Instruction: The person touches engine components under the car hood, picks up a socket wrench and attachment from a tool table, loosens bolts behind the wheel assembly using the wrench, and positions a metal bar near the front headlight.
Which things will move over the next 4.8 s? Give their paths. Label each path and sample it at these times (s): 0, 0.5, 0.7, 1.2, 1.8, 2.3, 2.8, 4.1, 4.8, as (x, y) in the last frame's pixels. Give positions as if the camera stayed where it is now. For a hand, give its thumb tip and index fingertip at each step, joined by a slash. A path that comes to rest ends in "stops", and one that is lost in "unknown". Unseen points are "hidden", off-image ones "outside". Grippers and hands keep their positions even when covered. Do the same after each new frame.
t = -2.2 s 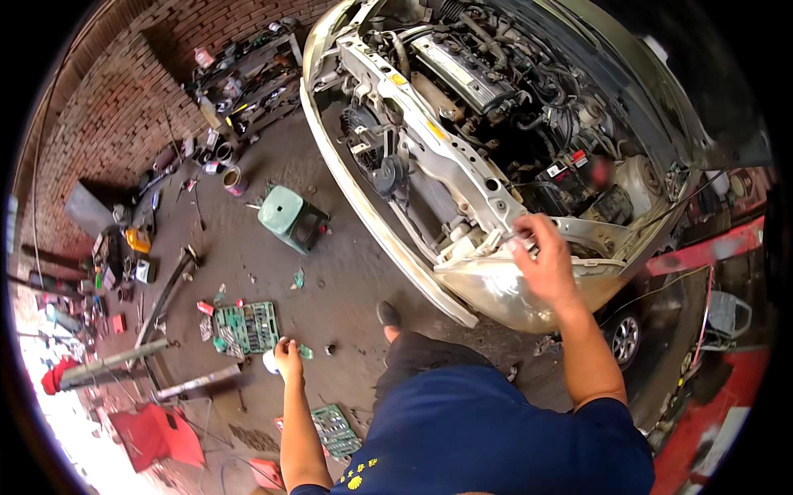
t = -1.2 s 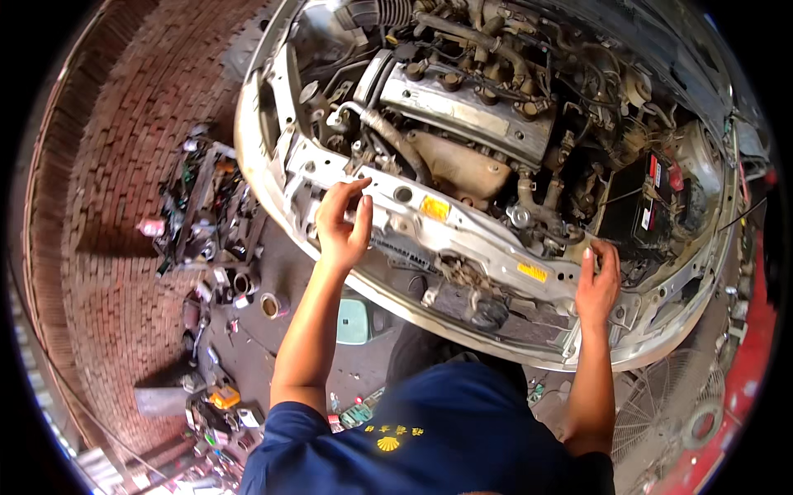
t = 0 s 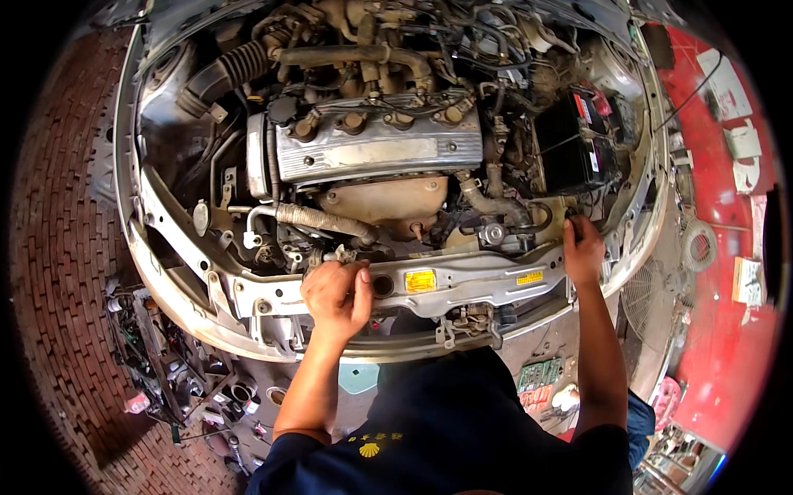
left hand: (362, 270)/(364, 267) (357, 268)/(359, 266) (353, 267)/(357, 265) (356, 260)/(354, 271) (356, 258)/(356, 265) (352, 254)/(348, 276) (350, 254)/(347, 273) (345, 252)/(343, 260) (347, 250)/(344, 264)
right hand: (569, 221)/(571, 222) (568, 222)/(570, 222) (568, 221)/(571, 218) (475, 215)/(492, 203) (472, 215)/(492, 202) (471, 215)/(491, 201) (564, 210)/(570, 197) (581, 219)/(585, 232) (580, 218)/(585, 232)

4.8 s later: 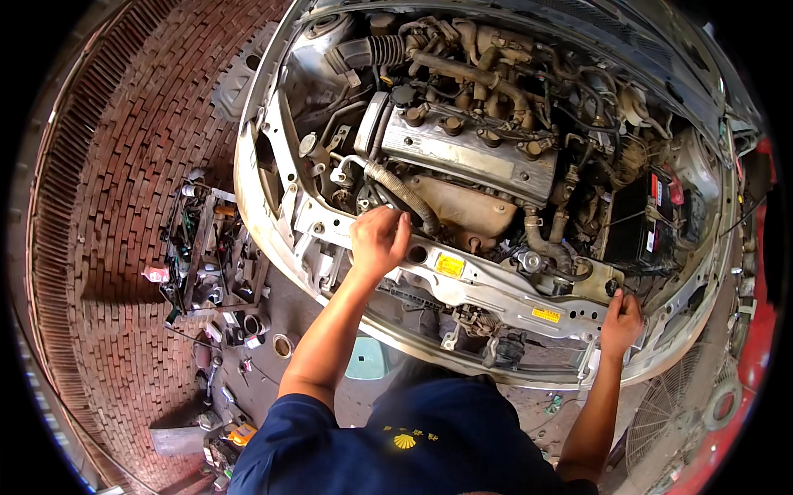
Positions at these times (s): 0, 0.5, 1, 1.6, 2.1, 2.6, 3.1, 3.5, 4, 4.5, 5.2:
left hand: (405, 214)/(398, 225) (403, 216)/(399, 222) (403, 215)/(396, 224) (403, 214)/(399, 220) (408, 213)/(398, 224) (390, 213)/(392, 220) (387, 214)/(393, 220) (392, 214)/(395, 224) (393, 214)/(392, 228) (396, 216)/(393, 226) (313, 68)/(324, 74)

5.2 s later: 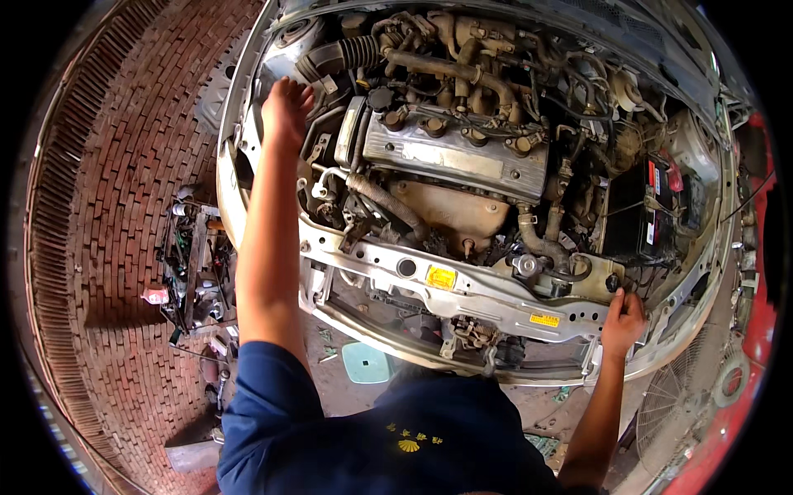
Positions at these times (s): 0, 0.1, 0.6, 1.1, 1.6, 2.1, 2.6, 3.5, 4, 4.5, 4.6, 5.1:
left hand: (288, 78)/(302, 82) (292, 66)/(303, 81) (298, 56)/(316, 53) (299, 51)/(312, 49) (296, 51)/(308, 50) (295, 43)/(306, 43) (287, 50)/(296, 50) (278, 63)/(280, 65) (344, 191)/(343, 184) (356, 217)/(353, 212) stops

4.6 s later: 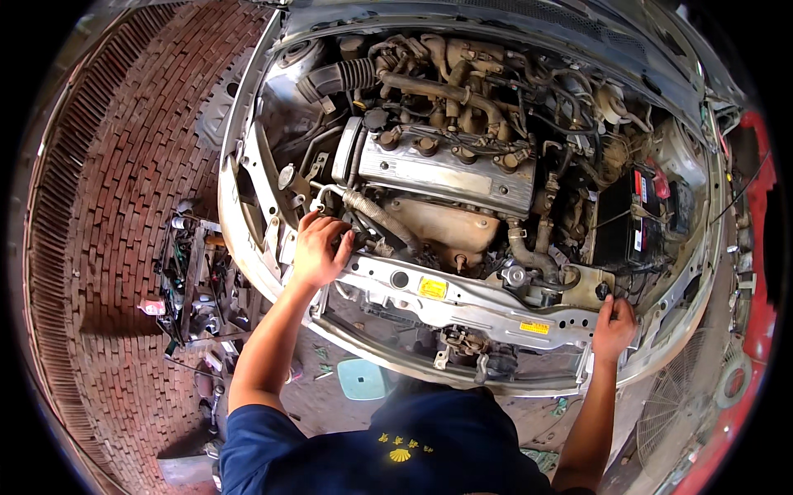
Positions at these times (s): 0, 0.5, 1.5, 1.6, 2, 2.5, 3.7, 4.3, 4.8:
left hand: (350, 233)/(347, 228) (345, 231)/(343, 228) (343, 229)/(341, 230) (343, 228)/(340, 230) (341, 228)/(339, 229) (339, 228)/(338, 229) (332, 232)/(330, 236) (328, 230)/(330, 236) unknown

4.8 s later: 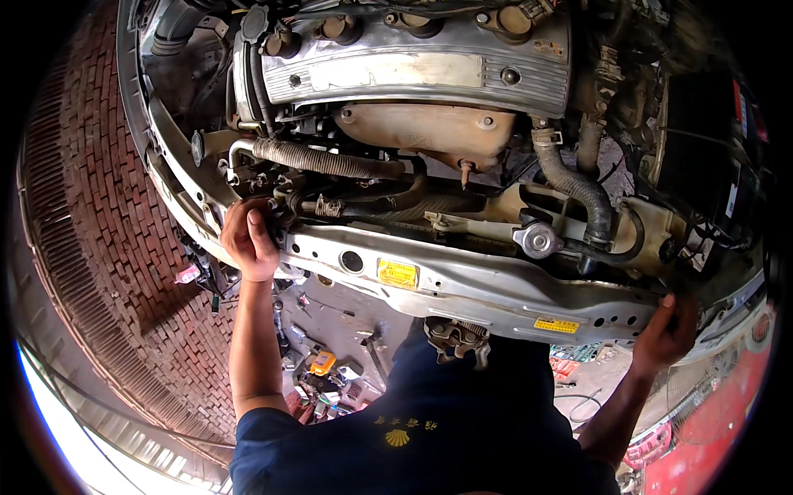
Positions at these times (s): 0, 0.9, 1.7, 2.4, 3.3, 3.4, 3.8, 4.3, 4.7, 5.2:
black oil filler cap: (255, 24) (255, 24) (255, 24) (255, 24) (255, 24) (255, 24) (255, 24) (255, 24) (276, 5) outside
right hand: (672, 294)/(668, 307) (669, 294)/(665, 314) (664, 293)/(663, 312) (664, 292)/(663, 313) (689, 269)/(685, 282) (692, 269)/(689, 283) (701, 276)/(698, 289) (369, 71)/(359, 3) (251, 29)/outside outside

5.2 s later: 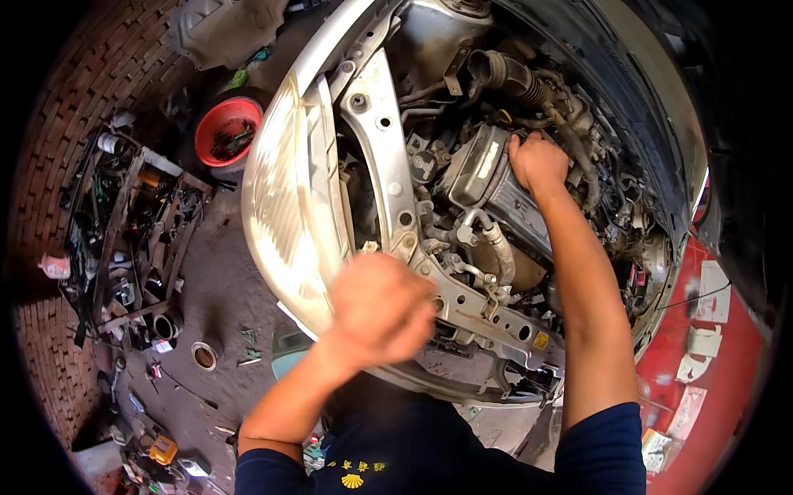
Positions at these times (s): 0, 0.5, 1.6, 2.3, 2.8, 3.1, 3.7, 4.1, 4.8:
black oil filler cap: (524, 148) (525, 148) (524, 147) (526, 142) (524, 146) (524, 144) (538, 147) (589, 181) (582, 189)
left hand: (425, 299)/(427, 285) (351, 232)/(350, 225) (348, 239)/(351, 230) (348, 238)/(350, 228) (345, 239)/(348, 230) (344, 240)/(347, 230) (343, 239)/(344, 231) (341, 241)/(330, 237) (329, 263)/(321, 240)
right hand: (514, 138)/(538, 147) (514, 141)/(533, 146) (513, 144)/(536, 149) (514, 144)/(523, 122) (514, 156)/(519, 132) (514, 151)/(529, 128) (535, 160)/(533, 125) (582, 194)/(593, 163) (589, 194)/(586, 178)

